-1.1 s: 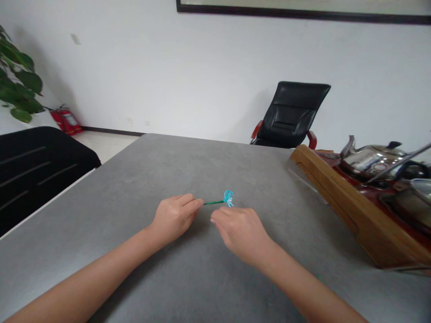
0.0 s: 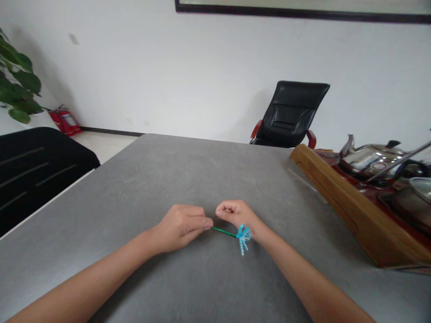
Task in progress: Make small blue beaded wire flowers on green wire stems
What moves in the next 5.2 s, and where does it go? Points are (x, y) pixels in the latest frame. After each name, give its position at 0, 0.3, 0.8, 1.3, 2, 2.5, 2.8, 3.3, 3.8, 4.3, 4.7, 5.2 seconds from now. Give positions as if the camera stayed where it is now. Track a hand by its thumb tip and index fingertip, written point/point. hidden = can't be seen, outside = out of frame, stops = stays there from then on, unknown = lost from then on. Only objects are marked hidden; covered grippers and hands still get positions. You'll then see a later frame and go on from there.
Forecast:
blue beaded flower with green stem: (234, 235) (233, 239) (210, 212) (221, 197) (234, 229) (233, 239) (220, 220) (219, 198) (225, 206) (234, 238) (232, 237) (224, 204)
left hand: (206, 226)/(211, 229) (207, 229)/(210, 230) (200, 212)/(205, 212) (198, 204)/(203, 204) (206, 223)/(212, 226) (208, 228)/(209, 231) (203, 218)/(207, 220) (197, 203)/(202, 204) (203, 209)/(206, 213) (208, 229)/(211, 232) (208, 229)/(210, 231) (198, 209)/(204, 210)
right hand: (216, 213)/(218, 219) (219, 210)/(220, 217) (218, 213)/(215, 219) (216, 223)/(215, 230) (218, 212)/(219, 219) (219, 209)/(220, 216) (218, 211)/(217, 219) (215, 221)/(214, 226) (216, 215)/(215, 222) (219, 210)/(218, 216) (218, 209)/(217, 216) (216, 218)/(214, 224)

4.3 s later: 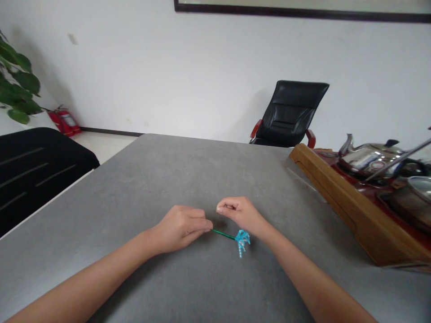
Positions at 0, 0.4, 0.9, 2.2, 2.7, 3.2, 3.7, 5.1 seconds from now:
blue beaded flower with green stem: (233, 238) (231, 236) (223, 204) (233, 239) (223, 222) (220, 200) stops
left hand: (207, 228)/(210, 232) (207, 228)/(209, 230) (197, 209)/(203, 209) (208, 229)/(209, 233) (203, 219)/(205, 222) (196, 205)/(201, 205) (201, 206)/(205, 209) (196, 205)/(202, 206)
right hand: (218, 209)/(218, 215) (218, 208)/(216, 216) (216, 218)/(213, 224) (218, 210)/(218, 216) (217, 209)/(217, 217) (214, 221)/(212, 228) (214, 214)/(213, 223) (213, 218)/(211, 226)

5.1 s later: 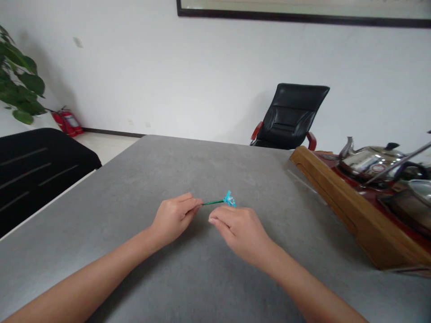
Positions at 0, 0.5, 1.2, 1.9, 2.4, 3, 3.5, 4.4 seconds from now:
blue beaded flower with green stem: (222, 201) (222, 199) (233, 238) (215, 218) (218, 193) (199, 165) (245, 177) (241, 180)
left hand: (197, 206)/(203, 207) (201, 205)/(205, 208) (208, 228)/(209, 233) (201, 218)/(206, 219) (197, 202)/(205, 200) (178, 178)/(183, 175) (209, 192)/(219, 186) (218, 195)/(222, 199)
right hand: (214, 219)/(212, 227) (214, 216)/(215, 225) (218, 210)/(220, 216) (219, 213)/(217, 221) (216, 223)/(213, 232) (353, 310)/(345, 294) (228, 207)/(227, 185) (226, 188)/(222, 194)

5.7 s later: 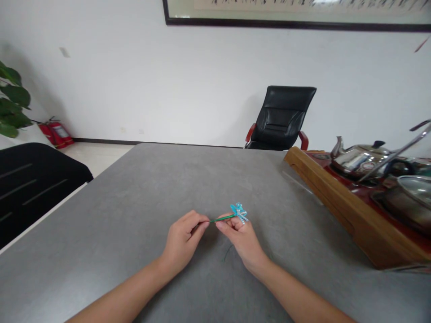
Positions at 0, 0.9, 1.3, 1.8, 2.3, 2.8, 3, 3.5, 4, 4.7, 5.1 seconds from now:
blue beaded flower with green stem: (232, 216) (243, 244) (241, 246) (216, 224) (222, 208) (222, 207) (228, 216) (239, 248) (235, 240) (224, 212) (222, 207)
thin green thread: (227, 252) hidden hidden hidden hidden hidden hidden (281, 292) (288, 296) hidden hidden
left hand: (207, 223)/(210, 227) (211, 236)/(219, 238) (209, 234)/(217, 236) (203, 224)/(208, 223) (199, 218)/(202, 216) (198, 218)/(204, 216) (201, 221)/(207, 220) (208, 234)/(216, 236) (208, 230)/(214, 232) (197, 218)/(203, 216) (198, 217)/(202, 215)
right hand: (217, 222)/(216, 224) (221, 228)/(222, 232) (224, 225)/(229, 229) (224, 227)/(224, 236) (219, 230)/(215, 236) (215, 230)/(214, 238) (217, 227)/(218, 233) (223, 221)/(225, 225) (226, 219)/(226, 226) (220, 233)/(217, 239) (219, 233)/(217, 240)

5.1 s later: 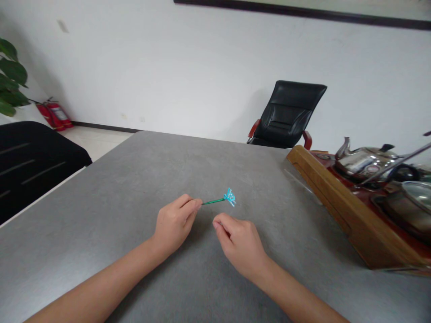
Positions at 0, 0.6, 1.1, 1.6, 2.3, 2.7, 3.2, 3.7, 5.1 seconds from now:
blue beaded flower with green stem: (222, 199) (231, 216) (236, 233) (236, 238) (215, 211) (223, 201) (225, 206) (235, 234) (225, 206)
thin green thread: hidden hidden hidden (279, 275) hidden hidden (240, 266) (242, 268) hidden
left hand: (198, 207)/(201, 206) (202, 214)/(208, 214) (204, 220)/(212, 223) (206, 222)/(213, 226) (201, 213)/(207, 211) (198, 208)/(202, 206) (200, 210)/(205, 210) (204, 219)/(212, 223) (197, 207)/(203, 207)
right hand: (218, 224)/(215, 231) (218, 218)/(220, 224) (218, 213)/(221, 217) (223, 208)/(225, 213) (224, 217)/(221, 222) (221, 225)/(220, 231) (218, 219)/(216, 226) (222, 211)/(224, 215) (220, 227)/(219, 233)

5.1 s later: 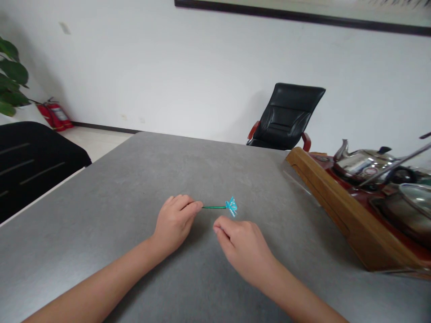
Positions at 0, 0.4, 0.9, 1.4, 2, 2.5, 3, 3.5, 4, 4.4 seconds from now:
blue beaded flower with green stem: (224, 207) (223, 205) (234, 234) (234, 234) (216, 215) (221, 202) (225, 212) (232, 230) (230, 223) (217, 214)
thin green thread: hidden hidden (238, 257) (239, 255) (230, 247) (229, 241) (227, 237) (224, 231) (226, 230) (228, 229)
left hand: (196, 208)/(202, 208) (197, 209)/(202, 209) (201, 221)/(210, 223) (202, 221)/(210, 224) (197, 213)/(206, 212) (195, 206)/(200, 206) (198, 211)/(204, 212) (202, 217)/(210, 220) (201, 214)/(208, 216) (198, 211)/(205, 211)
right hand: (219, 228)/(218, 235) (217, 225)/(214, 233) (219, 216)/(222, 220) (228, 205)/(230, 212) (225, 220)/(223, 227) (217, 230)/(217, 239) (220, 221)/(221, 228) (226, 206)/(228, 211) (230, 205)/(232, 213) (224, 215)/(224, 223)

